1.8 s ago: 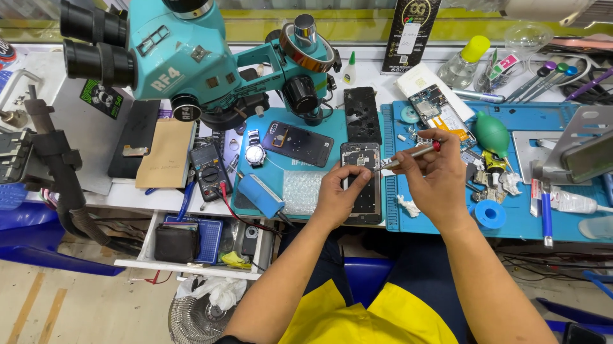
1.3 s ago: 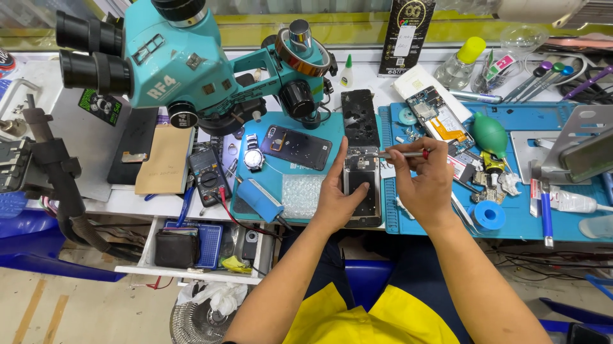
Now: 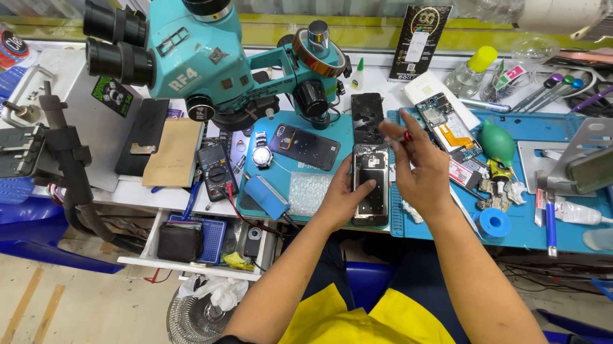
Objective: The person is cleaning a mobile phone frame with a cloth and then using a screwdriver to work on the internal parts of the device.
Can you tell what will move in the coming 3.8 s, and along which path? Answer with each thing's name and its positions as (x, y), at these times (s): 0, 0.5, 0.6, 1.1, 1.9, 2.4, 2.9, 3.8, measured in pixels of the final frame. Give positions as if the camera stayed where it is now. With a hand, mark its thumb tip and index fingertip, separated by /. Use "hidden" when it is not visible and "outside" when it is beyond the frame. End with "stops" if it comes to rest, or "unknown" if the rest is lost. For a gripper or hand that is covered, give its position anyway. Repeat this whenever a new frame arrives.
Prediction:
silver precision screwdriver with red cap: (396, 141) (391, 142) (389, 143) (336, 150) (330, 146) (399, 148) (408, 169) outside
left hand: (373, 181)/(362, 148) (375, 179)/(374, 164) (373, 179)/(373, 165) (371, 179)/(362, 152) (370, 174)/(350, 141) (352, 160)/(358, 146) (359, 165)/(361, 167) (359, 176)/(360, 177)
right hand: (397, 143)/(400, 113) (381, 148)/(393, 113) (388, 145)/(393, 117) (337, 150)/(344, 150) (333, 151)/(335, 151) (405, 145)/(419, 149) (418, 166)/(431, 173) outside

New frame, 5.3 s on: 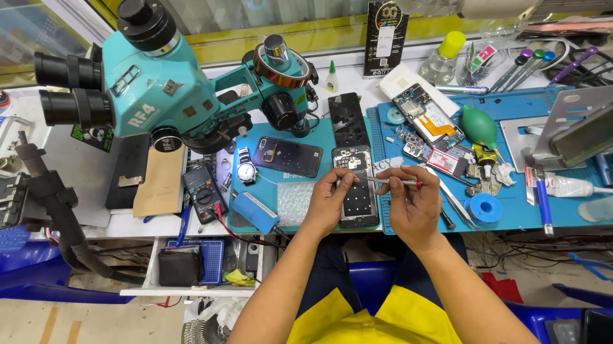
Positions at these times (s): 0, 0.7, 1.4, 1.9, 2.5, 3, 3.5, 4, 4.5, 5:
silver precision screwdriver with red cap: (387, 181) (390, 171) (378, 160) (359, 148) (346, 144) (345, 146) (309, 166) (309, 161) (376, 150) (375, 162)
left hand: (349, 174)/(356, 179) (367, 186)/(340, 145) (361, 193)/(330, 144) (360, 188)/(348, 153) (357, 187)/(348, 156) (357, 189)/(348, 157) (355, 182)/(341, 147) (354, 183)/(332, 148) (331, 166)/(337, 153) (342, 166)/(351, 170)
right hand: (398, 180)/(404, 171) (388, 167)/(398, 157) (373, 157)/(382, 148) (360, 149)/(355, 125) (350, 141)/(340, 120) (346, 149)/(336, 123) (315, 166)/(319, 165) (315, 165)/(317, 161) (379, 147)/(393, 147) (379, 159)/(394, 158)

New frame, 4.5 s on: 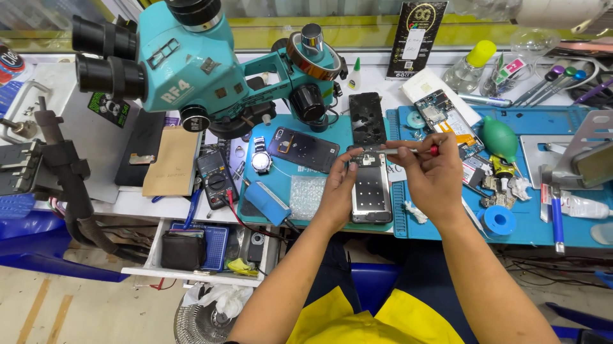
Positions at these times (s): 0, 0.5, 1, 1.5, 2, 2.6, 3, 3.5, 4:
silver precision screwdriver with red cap: (400, 151) (397, 164) (400, 168) (408, 167) (411, 153) (398, 148) (389, 138) hidden hidden
left hand: (350, 164)/(357, 151) (361, 164)/(369, 170) (360, 167)/(363, 173) (368, 171)/(373, 174) (377, 190)/(359, 145) (379, 195)/(347, 144) (375, 187)/(362, 157) (373, 189)/(361, 158) (386, 190)/(378, 162)
right hand: (404, 149)/(419, 150) (402, 161)/(418, 161) (399, 167)/(418, 165) (407, 166)/(425, 162) (404, 153)/(418, 146) (391, 150)/(402, 128) (384, 143)/(394, 134) (387, 144)/(390, 116) (392, 146)/(393, 126)

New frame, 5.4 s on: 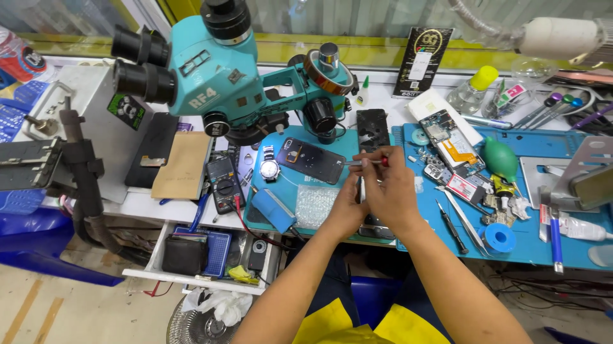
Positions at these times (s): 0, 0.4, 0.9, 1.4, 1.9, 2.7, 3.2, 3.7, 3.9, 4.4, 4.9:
silver precision screwdriver with red cap: (362, 163) (412, 178) (413, 187) (419, 189) (428, 181) (393, 159) (394, 153) (393, 159) (388, 152) (328, 163) (338, 165)
left hand: (382, 193)/(367, 153) (373, 182)/(379, 178) (368, 188)/(369, 190) (366, 189)/(367, 188) (388, 202)/(359, 154) (383, 202)/(353, 150) (386, 205)/(381, 176) (387, 202)/(381, 170) (386, 205)/(381, 172) (375, 196)/(375, 175) (373, 195)/(380, 186)
right hand: (365, 161)/(370, 158) (423, 177)/(431, 175) (415, 181)/(425, 168) (413, 186)/(427, 185) (425, 173)/(438, 175) (392, 163)/(393, 151) (387, 149)/(393, 129) (381, 155)/(385, 127) (388, 155)/(384, 136) (332, 169)/(334, 167) (339, 164)/(343, 163)

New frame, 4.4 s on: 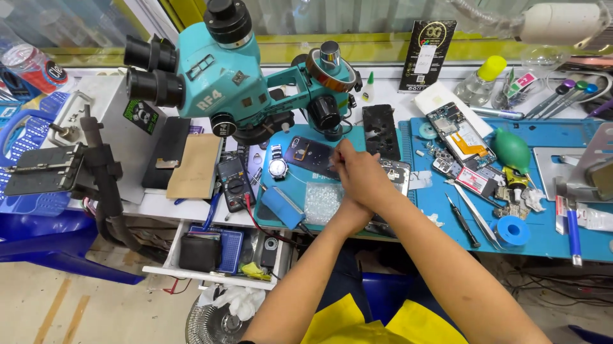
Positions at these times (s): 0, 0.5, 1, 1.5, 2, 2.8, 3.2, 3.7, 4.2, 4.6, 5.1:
silver precision screwdriver with red cap: (335, 161) (346, 162) (416, 161) (418, 168) (419, 171) (458, 158) (429, 175) (388, 200) (384, 203) (380, 206) (375, 211)
opened black phone frame with silver rim: (388, 197) (389, 197) (385, 191) (386, 192) (386, 193) (383, 185) (367, 172) (362, 171) (365, 169) (367, 176) (360, 173)
left hand: (383, 192)/(383, 171) (382, 191)/(388, 182) (371, 172)/(380, 168) (372, 171)/(381, 176) (378, 175)/(384, 181) (385, 189)/(361, 155) (347, 161)/(360, 151) (324, 163)/(351, 147) (327, 165)/(354, 153) (357, 164)/(381, 162) (338, 169)/(372, 165)
right hand: (340, 166)/(342, 163) (346, 160)/(350, 160) (423, 157)/(433, 156) (426, 165)/(435, 163) (422, 167)/(431, 164) (452, 154)/(475, 141) (425, 172)/(446, 163) (375, 195)/(386, 185) (365, 208)/(355, 201) (360, 208)/(352, 194) (359, 201)/(353, 188)

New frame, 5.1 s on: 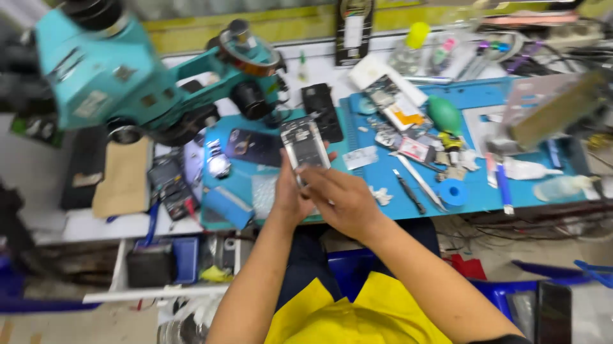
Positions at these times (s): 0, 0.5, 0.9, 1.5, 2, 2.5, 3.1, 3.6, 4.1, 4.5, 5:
silver precision screwdriver with red cap: (321, 194) (306, 191) (305, 189) (264, 150) (274, 141) (341, 139) (351, 151) (351, 151) (352, 152) (351, 167) (345, 174)
opened black phone frame with silver rim: (306, 156) (311, 156) (312, 158) (319, 157) (324, 159) (322, 159) (320, 159) (320, 158) (324, 161) (320, 157) (321, 157)
left hand: (283, 155)/(318, 146) (277, 150)/(310, 137) (284, 145)/(308, 143) (298, 151)/(303, 144) (317, 161)/(297, 141) (318, 157)/(312, 133) (316, 151)/(322, 157) (316, 149)/(321, 155) (332, 157)/(335, 161) (317, 153)/(320, 157) (316, 153)/(319, 157)
right hand: (304, 186)/(294, 174) (309, 190)/(300, 178) (305, 187)/(294, 179) (272, 149)/(270, 149) (282, 143)/(280, 141) (347, 135)/(356, 142) (361, 148)/(371, 153) (359, 148)/(370, 153) (354, 146)/(366, 142) (352, 165)/(357, 156) (346, 169)/(348, 158)

